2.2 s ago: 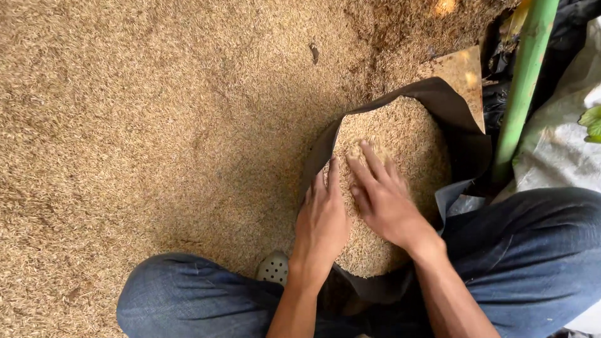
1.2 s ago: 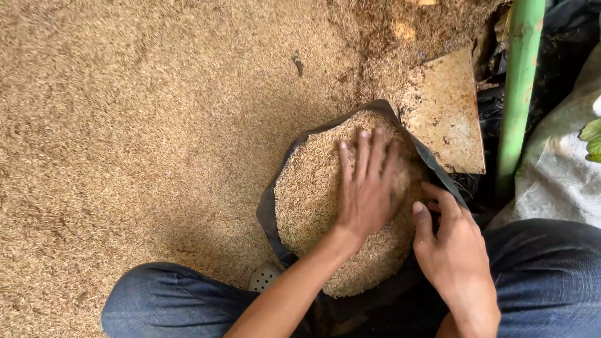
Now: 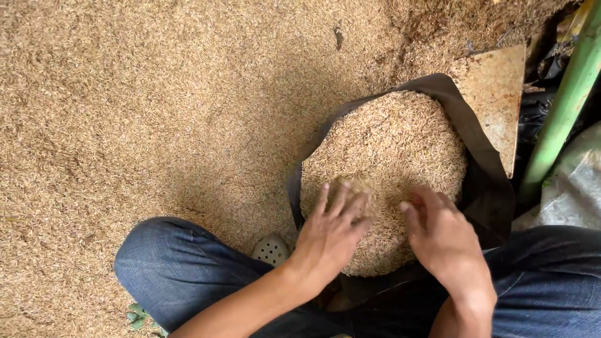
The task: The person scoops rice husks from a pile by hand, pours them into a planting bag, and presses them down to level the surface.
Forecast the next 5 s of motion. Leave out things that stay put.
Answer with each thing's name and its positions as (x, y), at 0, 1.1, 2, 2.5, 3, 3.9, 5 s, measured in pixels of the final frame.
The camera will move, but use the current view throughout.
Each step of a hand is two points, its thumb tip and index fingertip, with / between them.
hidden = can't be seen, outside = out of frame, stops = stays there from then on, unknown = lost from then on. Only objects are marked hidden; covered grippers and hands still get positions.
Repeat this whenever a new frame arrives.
left hand: (339, 239)/(370, 211) (359, 189)/(363, 174) (417, 242)/(420, 227) unknown
right hand: (405, 206)/(413, 193) (404, 166)/(394, 185) (399, 97)/(400, 119) outside (225, 79)/(215, 61) (229, 185)/(234, 181) (235, 121)/(232, 108)

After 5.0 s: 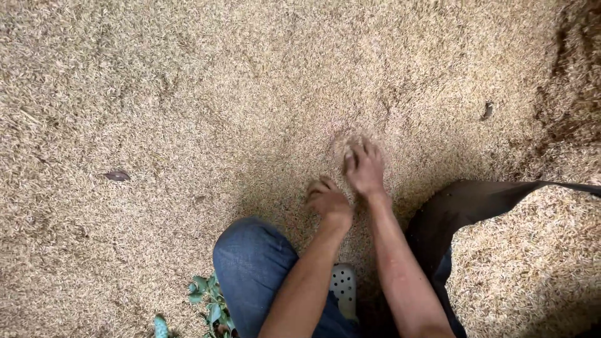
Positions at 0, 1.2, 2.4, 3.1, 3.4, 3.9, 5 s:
handful of rice husks: hidden (357, 168) (398, 163) (539, 284) (554, 292) (515, 270) hidden
left hand: (338, 210)/(321, 180) (345, 160)/(345, 158) (360, 147)/(384, 135) (507, 253)/(524, 254) (560, 272)/(557, 260) (521, 267)/(499, 241) (575, 315)/(561, 303)
right hand: (352, 155)/(352, 141) (376, 170)/(374, 166) (444, 159)/(426, 135) (592, 302)/(563, 270) (595, 284)/(579, 263) (528, 271)/(518, 257) (591, 323)/(577, 319)

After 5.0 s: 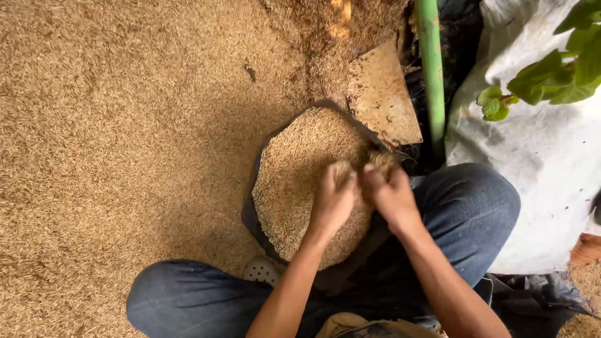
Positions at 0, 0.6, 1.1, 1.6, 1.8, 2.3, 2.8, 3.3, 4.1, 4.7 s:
left hand: (350, 174)/(349, 170) (273, 190)/(263, 159) (293, 173)/(286, 158) (278, 169)/(284, 155) (275, 167)/(280, 155) (264, 156)/(246, 133) (248, 165)/(247, 161) (242, 161)/(241, 161) (249, 156)/(250, 159) (243, 155)/(246, 154)
right hand: (366, 169)/(366, 171) (322, 192)/(318, 164) (276, 221)/(280, 182) (284, 160)/(297, 123) (289, 160)/(298, 128) (281, 157)/(297, 126) (274, 148)/(293, 118) (264, 183)/(259, 151) (288, 172)/(318, 143) (324, 148)/(362, 125)

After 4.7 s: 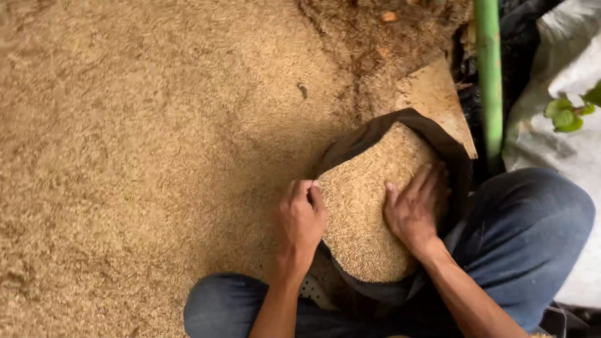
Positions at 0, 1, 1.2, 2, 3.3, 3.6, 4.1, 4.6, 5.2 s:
left hand: (315, 188)/(316, 188) (281, 243)/(270, 239) (268, 236)/(246, 228) (177, 300)/(182, 300) (196, 270)/(190, 267) (227, 231)/(203, 227) (242, 211)/(227, 205) (226, 226)/(221, 241) (226, 233)/(241, 228)
right hand: (390, 185)/(430, 164) (264, 244)/(263, 235) (257, 223)/(256, 216) outside (213, 227)/(210, 212) (249, 204)/(258, 183) (259, 202)/(272, 189) (249, 203)/(258, 191) (247, 213)/(257, 202)

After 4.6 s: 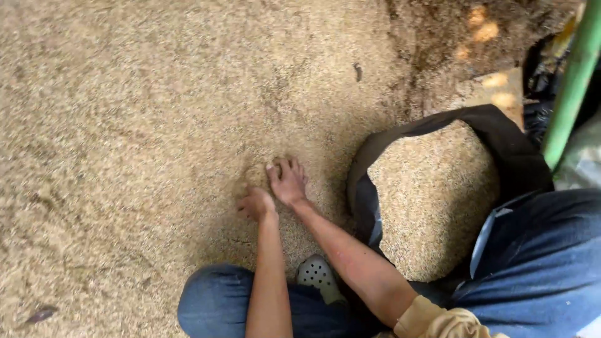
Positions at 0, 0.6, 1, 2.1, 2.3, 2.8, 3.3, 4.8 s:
handful of rice husks: hidden (263, 181) (265, 181) (269, 171) (289, 179) (412, 186) (436, 149) hidden
left hand: (245, 186)/(237, 202) (244, 193)/(259, 191) (249, 189)/(254, 191) (243, 178)/(254, 179) (259, 183)/(276, 161) (384, 162)/(395, 156) (433, 145)/(434, 144) (402, 173)/(400, 173)
right hand: (270, 166)/(280, 154) (268, 174)/(278, 166) (268, 175)/(281, 161) (287, 146)/(284, 147) (313, 155)/(301, 153) (451, 162)/(437, 157) (436, 151)/(439, 151) (432, 177)/(433, 163)

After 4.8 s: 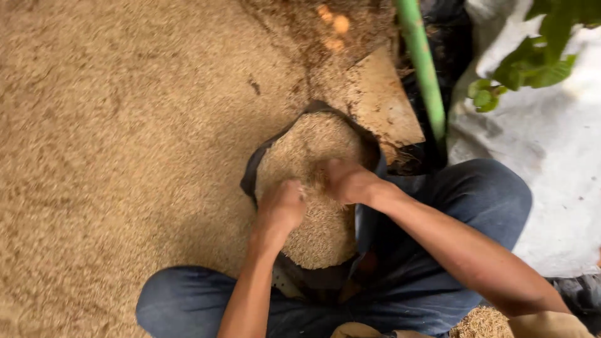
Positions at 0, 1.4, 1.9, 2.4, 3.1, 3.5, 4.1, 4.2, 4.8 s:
left hand: (298, 190)/(299, 190) (280, 220)/(283, 195) (282, 220)/(284, 193) (284, 221)/(283, 193) (346, 220)/(322, 185) (368, 223)/(347, 188) (372, 205)/(359, 176) (373, 205)/(361, 176) (381, 198)/(358, 163)
right hand: (327, 186)/(328, 172) (294, 248)/(291, 218) (291, 228)/(285, 196) (330, 173)/(338, 142) (345, 206)/(354, 193) (361, 199)/(362, 188) (367, 193)/(366, 187) (367, 192)/(366, 186) (364, 198)/(360, 194)

